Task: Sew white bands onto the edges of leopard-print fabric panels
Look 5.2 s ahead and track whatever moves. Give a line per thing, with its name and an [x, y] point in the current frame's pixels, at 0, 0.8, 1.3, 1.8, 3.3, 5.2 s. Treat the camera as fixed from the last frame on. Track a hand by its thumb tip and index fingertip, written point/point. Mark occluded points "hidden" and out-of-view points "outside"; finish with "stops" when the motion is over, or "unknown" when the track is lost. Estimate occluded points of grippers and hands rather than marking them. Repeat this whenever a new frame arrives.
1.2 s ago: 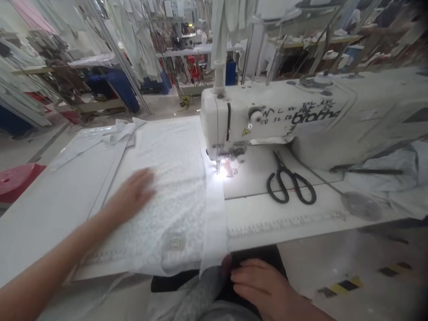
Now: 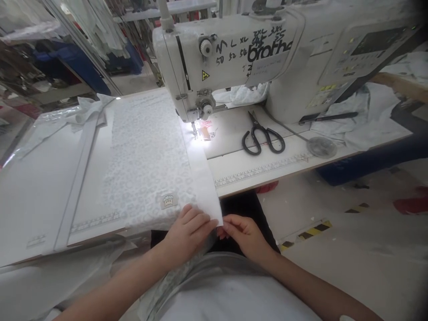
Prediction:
leopard-print fabric panel with label: [150, 162] [148, 163] [146, 168] [144, 147] [137, 125] [80, 174]
white fabric band: [199, 162] [198, 160] [195, 168] [188, 148] [177, 117] [57, 195]
left hand: [207, 228]/[218, 224] [214, 227]/[220, 225] [196, 198]/[200, 178] [190, 171]/[195, 157] [185, 146]/[193, 139] unknown
right hand: [222, 223]/[220, 234] [226, 223]/[218, 223] [215, 218]/[209, 225] [203, 177]/[203, 186] [196, 142]/[194, 142] [115, 219]/[111, 198]

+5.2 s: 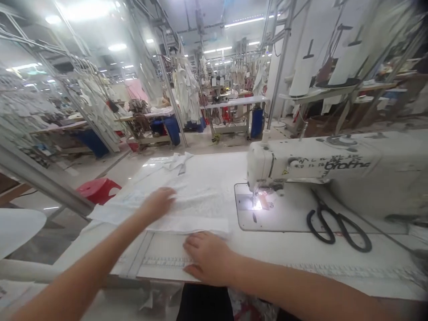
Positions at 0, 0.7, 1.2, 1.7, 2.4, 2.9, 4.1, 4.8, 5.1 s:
leopard-print fabric panel with label: [171, 207] [188, 189] [196, 188] [200, 187] [199, 187] [198, 186] [185, 187] [183, 219] [189, 219]
white fabric band: [164, 224] [179, 205] [192, 203] [195, 200] [195, 202] [190, 200] [173, 204] [167, 233] [171, 235]
black scissors: [330, 218] [330, 218] [330, 218] [330, 218] [330, 218] [330, 218] [328, 228] [278, 269] [305, 279]
right hand: [188, 262]/[188, 238] [264, 227]/[256, 212] [268, 220]/[259, 208] [266, 220]/[259, 205] [266, 222]/[258, 204] [268, 228]/[260, 211] [326, 235]/[337, 239] [272, 293]/[291, 292] [296, 293]/[321, 301]

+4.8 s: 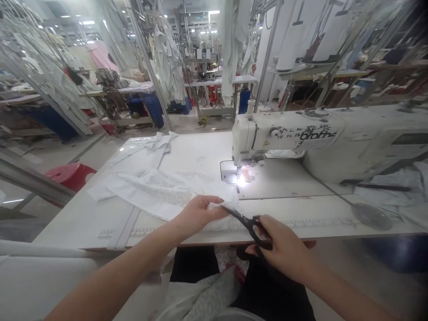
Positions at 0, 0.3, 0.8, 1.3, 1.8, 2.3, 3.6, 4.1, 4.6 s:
leopard-print fabric panel with label: [167, 190] [174, 191] [174, 193] [176, 192] [171, 188] [171, 187] [182, 223] [166, 239] [144, 266]
white fabric band: [150, 203] [155, 205] [156, 207] [157, 206] [152, 202] [156, 202] [164, 242] [147, 267] [171, 279]
black scissors: [254, 227] [274, 232] [263, 225] [265, 229] [299, 187] [308, 185] stops
left hand: [231, 210]/[229, 213] [233, 215]/[230, 206] [236, 220]/[233, 220] [237, 224]/[235, 223] [214, 213]/[222, 203] [223, 217]/[230, 204] [229, 238]/[237, 228] [194, 290]/[197, 284] [180, 264]/[182, 258]
right hand: [248, 245]/[263, 242] [267, 242]/[285, 245] [264, 241]/[282, 231] [263, 244]/[282, 238] [297, 196]/[297, 192] [238, 223]/[240, 233] [245, 254]/[247, 255] [228, 269]/[234, 278] [228, 270]/[230, 274]

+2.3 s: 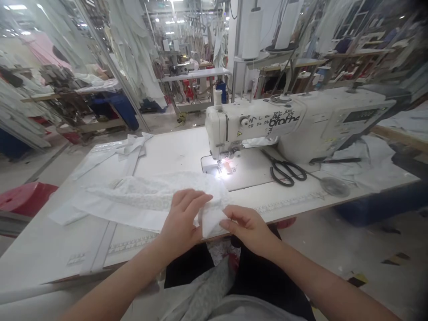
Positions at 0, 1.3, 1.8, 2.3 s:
leopard-print fabric panel with label: [144, 194] [161, 232] [148, 251] [125, 286]
white fabric band: [127, 215] [141, 256] [127, 287] [158, 292]
left hand: [206, 216]/[212, 201] [214, 236]/[221, 223] [181, 298]/[186, 290] [166, 274]/[170, 266]
right hand: [220, 220]/[224, 228] [230, 249]/[232, 249] [218, 265]/[225, 272] [221, 265]/[225, 267]

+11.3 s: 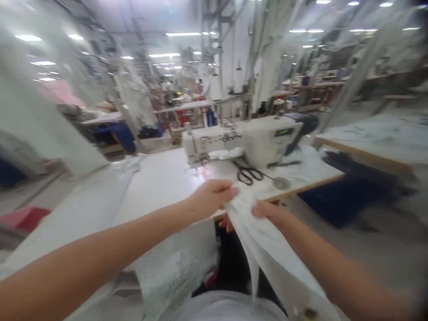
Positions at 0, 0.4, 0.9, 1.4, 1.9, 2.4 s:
white fabric band: [257, 232] [255, 250] [261, 252] [252, 244] [237, 220] [204, 216]
left hand: [237, 192]/[235, 202] [224, 240]/[222, 238] [241, 242]/[245, 243] unknown
right hand: [250, 211]/[232, 208] [280, 234]/[272, 249] [281, 249]/[277, 254] [293, 240]/[299, 257] [228, 224]/[224, 207] [209, 237]/[211, 238]

